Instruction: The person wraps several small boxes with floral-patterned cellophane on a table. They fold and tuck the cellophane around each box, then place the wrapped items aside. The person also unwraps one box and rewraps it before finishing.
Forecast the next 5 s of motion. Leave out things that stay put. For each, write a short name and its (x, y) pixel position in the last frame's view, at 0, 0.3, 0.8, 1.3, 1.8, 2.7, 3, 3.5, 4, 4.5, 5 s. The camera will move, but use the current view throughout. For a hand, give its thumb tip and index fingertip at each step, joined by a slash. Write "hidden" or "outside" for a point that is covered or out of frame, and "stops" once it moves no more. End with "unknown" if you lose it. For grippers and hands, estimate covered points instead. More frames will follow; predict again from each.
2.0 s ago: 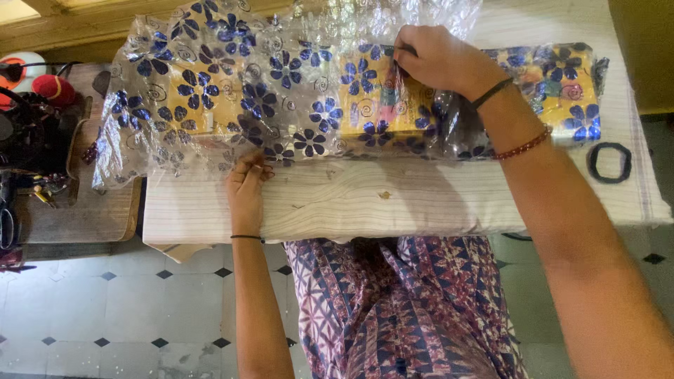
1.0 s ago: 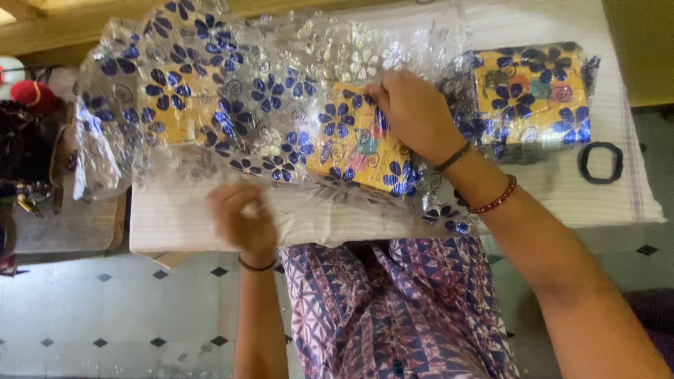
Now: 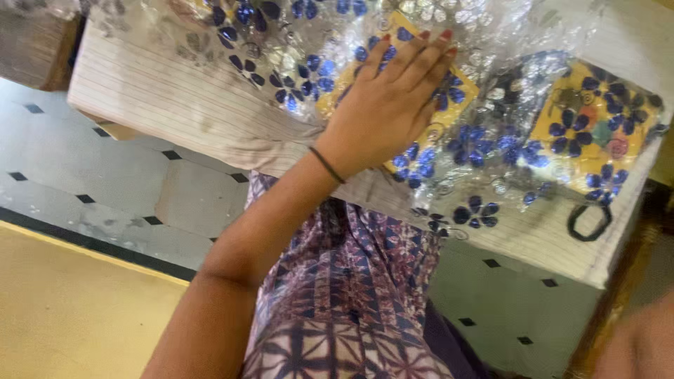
yellow printed box: (398, 103) (404, 100) (407, 89) (419, 88) (431, 80) (434, 83) (430, 83) (427, 90) stops
blue floral cellophane sheet: (390, 89) (406, 81) (419, 70) (440, 59) (454, 48) (459, 49) (456, 53) (454, 68) (438, 64) (416, 69) (421, 69)
box wrapped in floral cellophane: (593, 128) (593, 128) (593, 128) (593, 128) (593, 128) (602, 120) (610, 94) outside outside stops
left hand: (433, 102)/(446, 50) (436, 106)/(450, 55) (441, 100)/(455, 47) (452, 93)/(464, 40) (458, 85)/(469, 32) (461, 85)/(479, 29) (462, 85)/(478, 32) (461, 88)/(476, 34) stops
right hand: (607, 188)/(600, 177) (654, 234)/(648, 225) (618, 266)/(619, 262) (608, 192)/(617, 193) (616, 153)/(631, 153) (512, 178)/(636, 197) (583, 176)/(634, 177) (592, 69)/outside (585, 13)/outside outside outside

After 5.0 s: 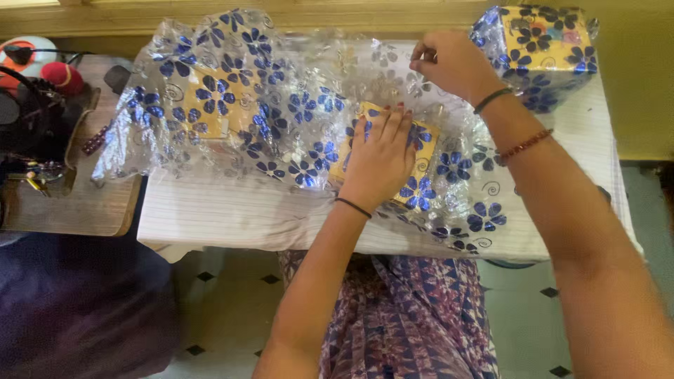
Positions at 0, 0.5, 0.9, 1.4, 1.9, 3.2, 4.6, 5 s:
yellow printed box: (385, 156) (385, 156) (387, 163) (388, 161) (390, 158) (391, 158) (400, 157) (391, 157)
blue floral cellophane sheet: (379, 142) (386, 150) (389, 163) (391, 161) (394, 157) (393, 159) (402, 158) (393, 157)
left hand: (411, 148)/(406, 115) (414, 146)/(400, 109) (414, 147)/(403, 93) (411, 153)/(390, 119) (407, 161)/(391, 127) (401, 154)/(392, 130) (388, 161)/(388, 147) (343, 126)/(349, 126)
right hand: (413, 66)/(418, 60) (413, 106)/(415, 103) (422, 141)/(420, 137) (419, 154)/(406, 134) (495, 132)/(511, 96) (521, 171)/(527, 171) (385, 153)/(383, 112) (365, 209)/(383, 109)

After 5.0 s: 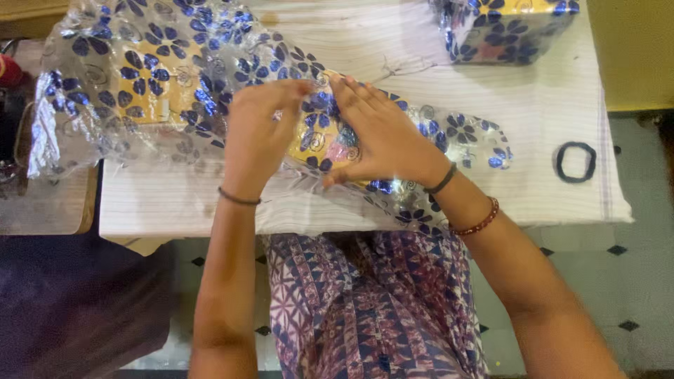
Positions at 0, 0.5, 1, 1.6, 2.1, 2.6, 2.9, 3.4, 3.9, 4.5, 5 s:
left hand: (292, 100)/(301, 100) (260, 187)/(249, 171) (262, 159)/(265, 148) (191, 169)/(188, 154) (169, 159)/(164, 158) (274, 135)/(273, 107) (239, 56)/(254, 21) (188, 62)/(197, 62) (132, 87)/(141, 79) (276, 193)/(280, 176) (280, 161)/(293, 145)
right hand: (327, 188)/(338, 78) (334, 176)/(333, 93) (343, 188)/(336, 105) (346, 188)/(335, 108) (346, 189)/(335, 108) (345, 182)/(329, 111) (346, 184)/(331, 113) (345, 185)/(330, 112) (347, 188)/(332, 113) stops

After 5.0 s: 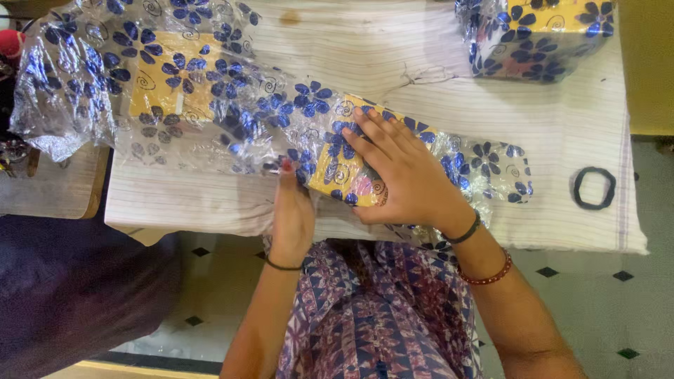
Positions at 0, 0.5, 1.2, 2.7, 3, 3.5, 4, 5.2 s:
left hand: (286, 171)/(301, 154) (309, 205)/(302, 174) (295, 133)/(329, 129) (313, 141)/(331, 133) (319, 133)/(317, 110) (328, 138)/(333, 125) (318, 118)/(329, 108) (319, 101)/(299, 75)
right hand: (357, 207)/(346, 130) (354, 206)/(346, 127) (351, 206)/(344, 127) (352, 206)/(347, 129) (352, 208)/(348, 130) (353, 207)/(337, 134) (351, 201)/(322, 142) (349, 199)/(321, 137)

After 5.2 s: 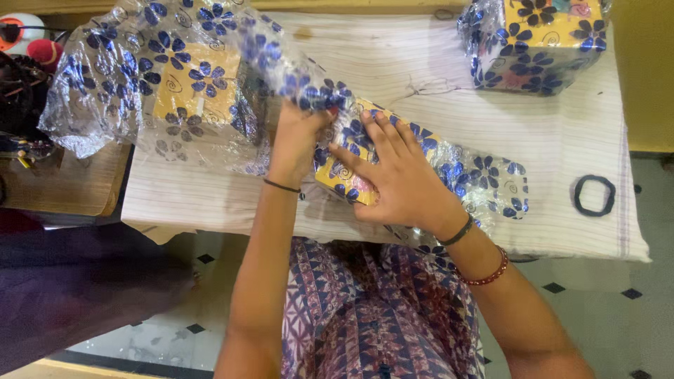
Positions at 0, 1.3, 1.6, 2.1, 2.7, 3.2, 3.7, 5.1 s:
blue floral cellophane sheet: (379, 155) (394, 160) (407, 165) (408, 165) (406, 163) (405, 164) (406, 163) (409, 171)
left hand: (329, 111)/(309, 87) (327, 120)/(318, 109) (337, 125)/(326, 108) (319, 137)/(326, 108) (315, 131)/(327, 121) (328, 133)/(334, 70) (341, 116)/(335, 93) (330, 197)/(316, 147)

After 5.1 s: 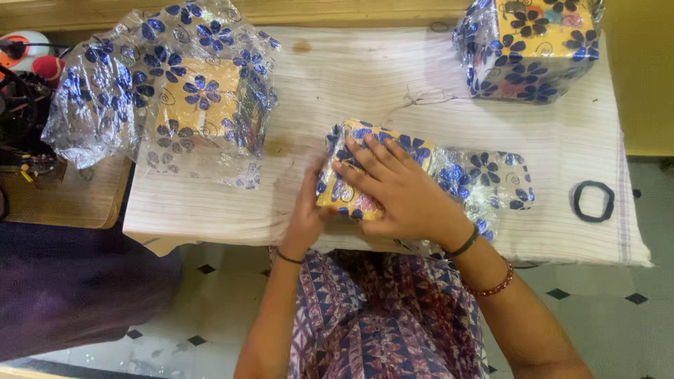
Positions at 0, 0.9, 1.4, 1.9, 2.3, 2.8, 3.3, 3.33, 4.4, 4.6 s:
blue floral cellophane sheet: (413, 181) (419, 178) (421, 167) (417, 168) (412, 165) (404, 169) (415, 166) (415, 166) (388, 171) (383, 173)
left hand: (334, 205)/(321, 156) (350, 164)/(350, 135) (352, 168)/(338, 134) (351, 170)/(335, 139) stops
right hand: (361, 220)/(336, 162) (366, 226)/(350, 183) (547, 250)/(517, 257) (439, 225)/(437, 224) (435, 204)/(432, 191) (425, 172)/(422, 159) (481, 208)/(511, 188) (493, 200)/(524, 181) (453, 148)/(463, 132) (432, 162)/(445, 150)

